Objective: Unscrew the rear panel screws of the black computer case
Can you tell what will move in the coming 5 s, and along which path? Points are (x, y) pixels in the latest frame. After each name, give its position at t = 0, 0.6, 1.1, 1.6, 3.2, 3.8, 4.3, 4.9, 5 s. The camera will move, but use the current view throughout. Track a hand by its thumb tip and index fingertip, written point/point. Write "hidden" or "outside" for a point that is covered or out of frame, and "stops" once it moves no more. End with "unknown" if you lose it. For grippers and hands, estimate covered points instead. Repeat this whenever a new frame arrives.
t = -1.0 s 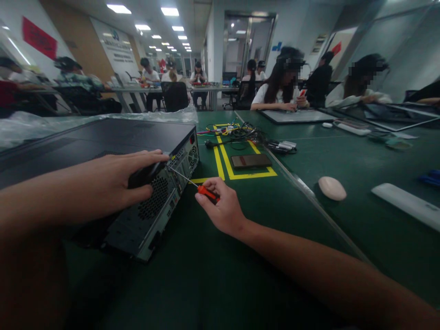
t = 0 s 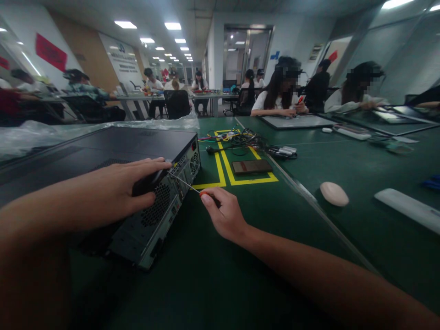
right hand: (204, 195)/(200, 195) (201, 200)/(205, 195) stops

